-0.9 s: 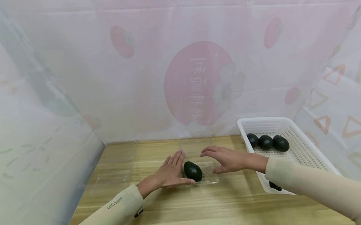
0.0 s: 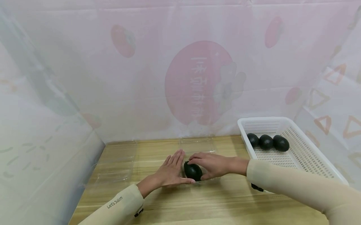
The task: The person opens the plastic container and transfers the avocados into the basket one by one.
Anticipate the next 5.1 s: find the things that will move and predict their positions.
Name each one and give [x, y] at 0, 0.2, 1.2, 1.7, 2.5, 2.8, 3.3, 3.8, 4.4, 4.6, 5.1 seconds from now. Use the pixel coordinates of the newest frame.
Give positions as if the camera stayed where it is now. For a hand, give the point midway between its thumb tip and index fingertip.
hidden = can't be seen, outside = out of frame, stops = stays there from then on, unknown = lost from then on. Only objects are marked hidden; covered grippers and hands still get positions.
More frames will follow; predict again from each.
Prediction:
dark green avocado: [193, 171] [193, 171] [197, 171] [202, 171] [203, 170] [204, 170] [204, 170] [205, 169] [207, 163] [206, 162] [210, 152]
right hand: [190, 170] [188, 171] [190, 172] [196, 172] [196, 173] [196, 172] [195, 172] [196, 171] [197, 165] [197, 162] [198, 154]

